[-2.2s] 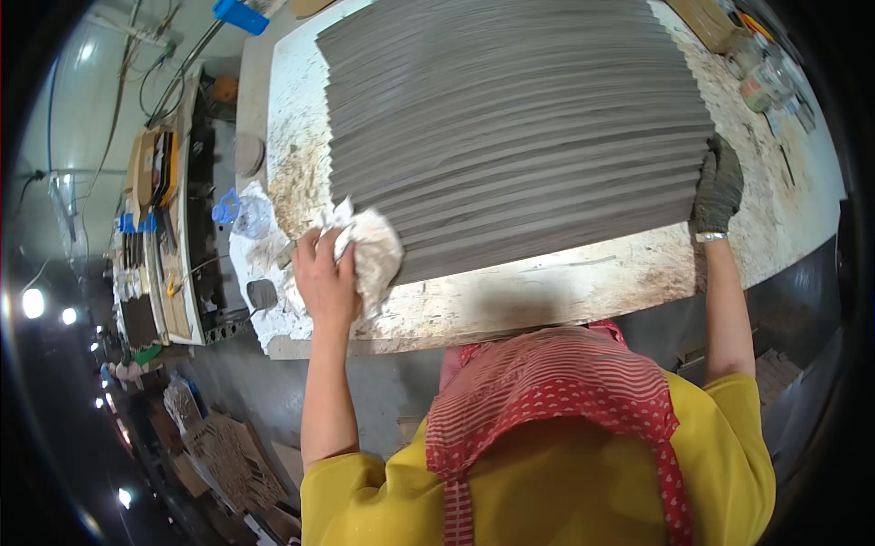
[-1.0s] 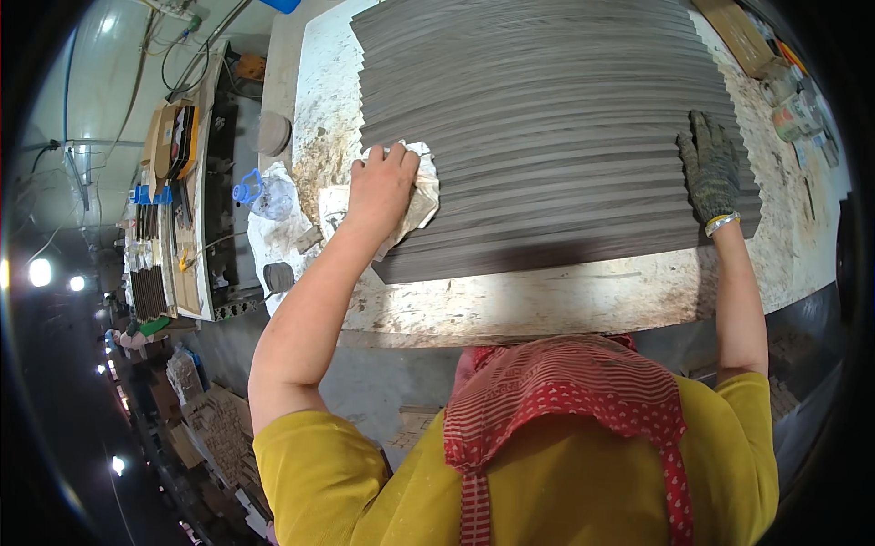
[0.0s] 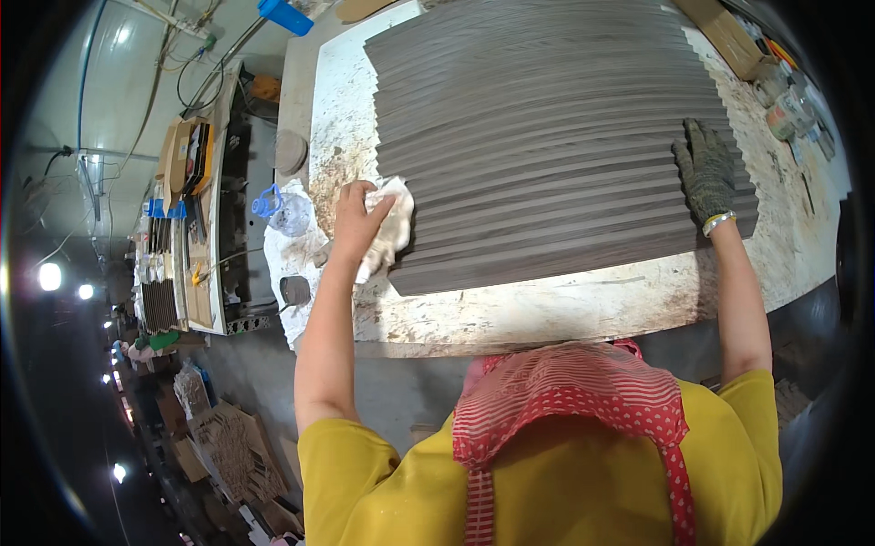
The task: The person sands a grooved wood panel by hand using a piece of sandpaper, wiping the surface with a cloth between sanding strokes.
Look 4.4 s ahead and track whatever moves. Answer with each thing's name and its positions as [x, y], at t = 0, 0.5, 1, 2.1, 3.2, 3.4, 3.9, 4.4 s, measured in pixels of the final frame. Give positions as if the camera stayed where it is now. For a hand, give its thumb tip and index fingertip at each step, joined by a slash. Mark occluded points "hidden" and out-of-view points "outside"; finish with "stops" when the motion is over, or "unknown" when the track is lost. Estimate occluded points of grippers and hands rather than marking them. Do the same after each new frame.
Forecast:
stained white cloth: [386, 225] [400, 213] [375, 220] [308, 245] [363, 206] [340, 231] [363, 227] [429, 212]
left hand: [373, 194]/[365, 184] [450, 186]/[450, 174] [424, 193]/[419, 180] [363, 207]/[359, 198] [431, 190]/[426, 181] [388, 201]/[382, 193] [396, 196]/[386, 188] [484, 202]/[480, 189]
right hand: [680, 145]/[691, 121] [684, 149]/[695, 125] [684, 148]/[695, 124] [691, 139]/[709, 119] [690, 135]/[704, 116] [691, 135]/[704, 118] [688, 135]/[701, 117] [687, 131]/[699, 113]

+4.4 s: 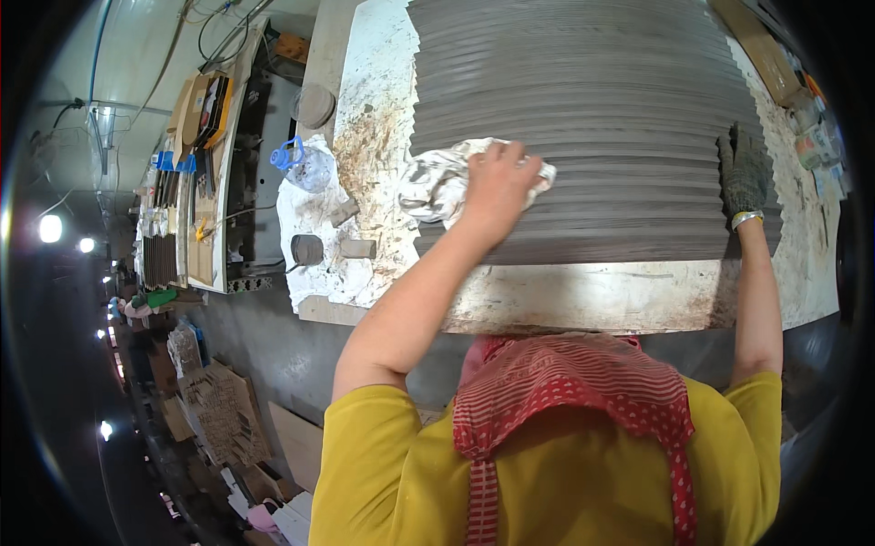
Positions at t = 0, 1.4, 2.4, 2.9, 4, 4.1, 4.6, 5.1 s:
stained white cloth: [462, 180] [772, 155] [781, 177] [727, 168] [749, 181] [745, 181] [509, 147] [452, 143]
left hand: [521, 177]/[518, 163] [508, 265]/[483, 187] unknown
right hand: [724, 140]/[736, 126] [714, 143]/[715, 131] [758, 168]/[762, 153] [752, 160]/[738, 149] [756, 179]/[760, 148] [750, 185]/[753, 156] [496, 163]/[488, 129] [441, 169]/[432, 145]

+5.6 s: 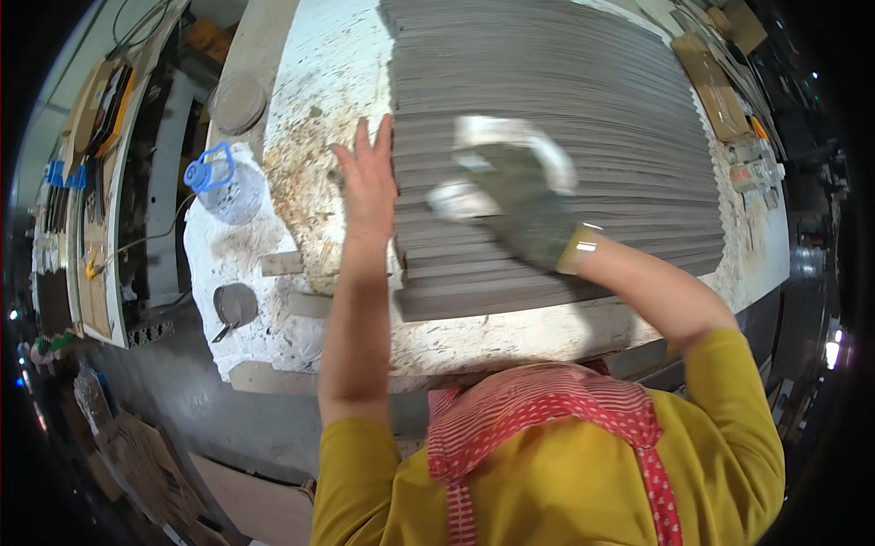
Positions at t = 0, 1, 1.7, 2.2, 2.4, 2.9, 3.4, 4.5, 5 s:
stained white cloth: [499, 164] [670, 178] [666, 169] [588, 139] [526, 138] [623, 144] [652, 151] [647, 114] [658, 103]
left hand: [334, 139]/[367, 118] [399, 169]/[388, 119] [342, 135]/[341, 128] [323, 119]/[349, 110] [346, 117]/[374, 101] [448, 171]/[439, 117] unknown
right hand: [478, 214]/[465, 166] [647, 195]/[645, 178] [640, 188]/[641, 148] [556, 173]/[544, 150] [474, 176]/[465, 135] [590, 171]/[591, 142] [635, 155]/[634, 137] [618, 134]/[618, 107] [665, 110]/[662, 85]

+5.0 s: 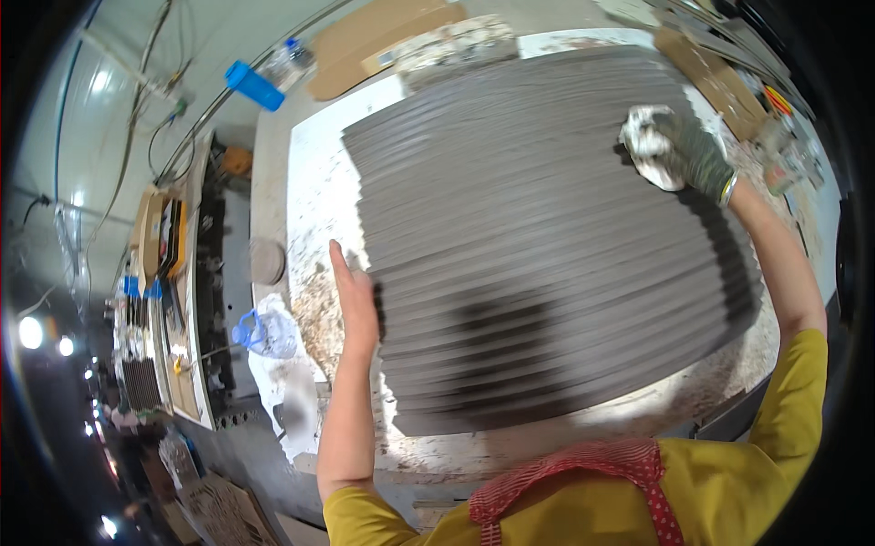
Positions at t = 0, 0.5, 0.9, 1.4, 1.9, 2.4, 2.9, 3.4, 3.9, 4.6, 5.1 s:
stained white cloth: [651, 145] [424, 189] [529, 176] [477, 201] [471, 204] [433, 192] [487, 208] [416, 241] [429, 231] [427, 235] [546, 180]
left hand: [385, 269]/[345, 237] [341, 246]/[370, 232] [394, 270]/[377, 253] [398, 270]/[385, 253] [388, 268]/[389, 259] [387, 260]/[376, 245] [387, 252]/[380, 242] [390, 250]/[387, 240] [389, 252]/[386, 244] [392, 252]/[391, 245] [386, 249]/[380, 237]
right hand: [661, 150]/[651, 119] [387, 230]/[371, 203] [519, 205]/[499, 181] [444, 229]/[434, 209] [431, 235]/[419, 214] [394, 151]/[399, 156] [465, 199]/[448, 165] [375, 225]/[358, 216] [403, 228]/[386, 209] [399, 229]/[393, 208] [529, 152]/[531, 107]

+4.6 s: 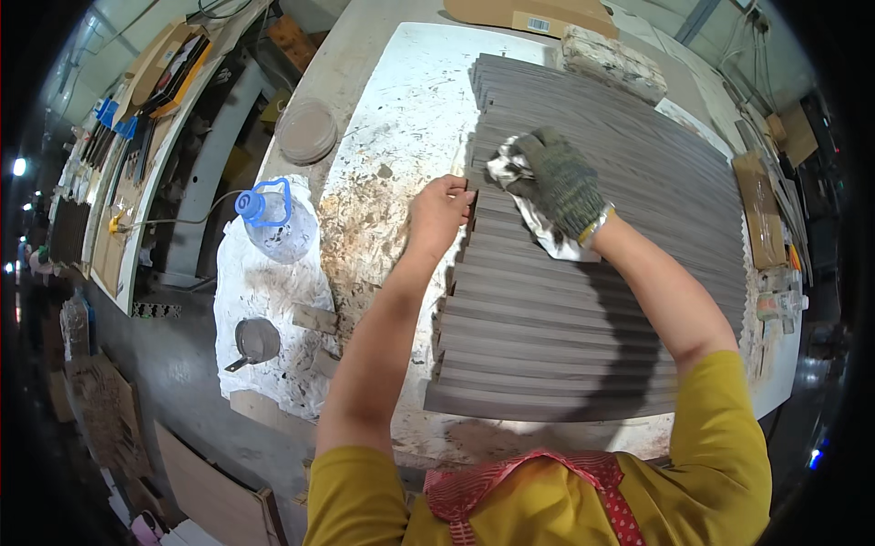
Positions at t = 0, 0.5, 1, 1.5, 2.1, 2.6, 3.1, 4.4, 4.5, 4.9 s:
stained white cloth: [536, 198] [651, 211] [484, 187] [562, 175] [552, 150] [651, 182] [511, 132] [708, 265] stops
left hand: [468, 194]/[466, 186] [465, 187]/[458, 173] [448, 188]/[450, 177] [462, 117]/[467, 123] [439, 111]/[453, 113] [510, 172]/[466, 131] [480, 167]/[468, 131] [483, 163]/[453, 127] unknown
right hand: [509, 176]/[514, 152] [650, 183]/[666, 151] [460, 151]/[467, 125] [569, 171]/[561, 147] [540, 167]/[546, 145] [647, 185]/[659, 152] [485, 121]/[489, 102] [718, 256]/[732, 241] stops

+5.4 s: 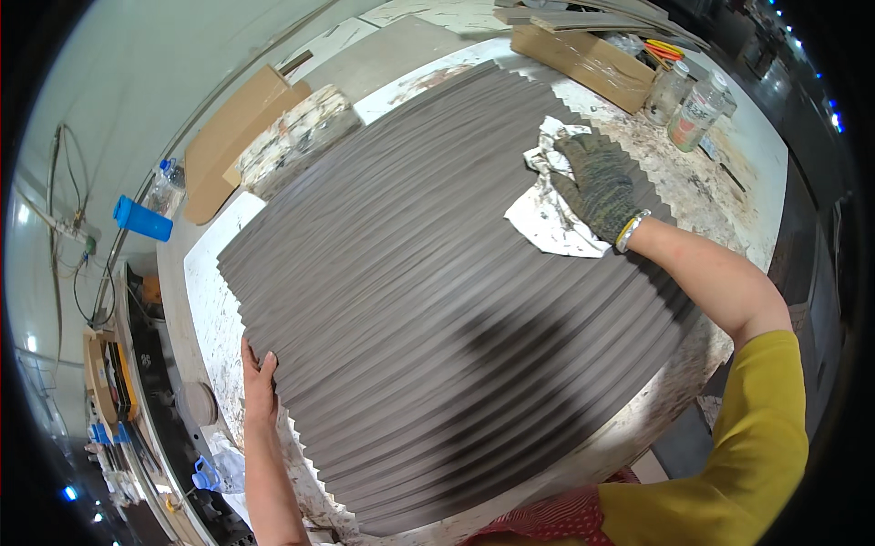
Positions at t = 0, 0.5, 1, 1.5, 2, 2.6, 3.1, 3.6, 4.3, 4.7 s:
stained white cloth: [554, 195] [567, 191] [588, 130] [630, 181] [628, 175] [653, 246] stops
gray sandpaper block: hidden hidden hidden hidden [314, 536] [314, 536] [301, 529] [300, 527] outside [264, 541]
left hand: [272, 354]/[246, 334] [316, 344]/[278, 311] [325, 344]/[291, 320] [335, 332]/[297, 310] [343, 313]/[304, 295] [395, 538]/[394, 538] outside outside/[277, 545] [249, 542]/[252, 538] [251, 536]/[254, 533]
right hand: [557, 175]/[564, 139] [554, 168]/[550, 141] [560, 111]/[556, 101] [619, 189]/[614, 147] [615, 178]/[613, 146] [366, 471]/[353, 447] [312, 531]/[314, 514] [304, 511]/[312, 515] [268, 530]/[251, 531] [273, 525]/[257, 531]

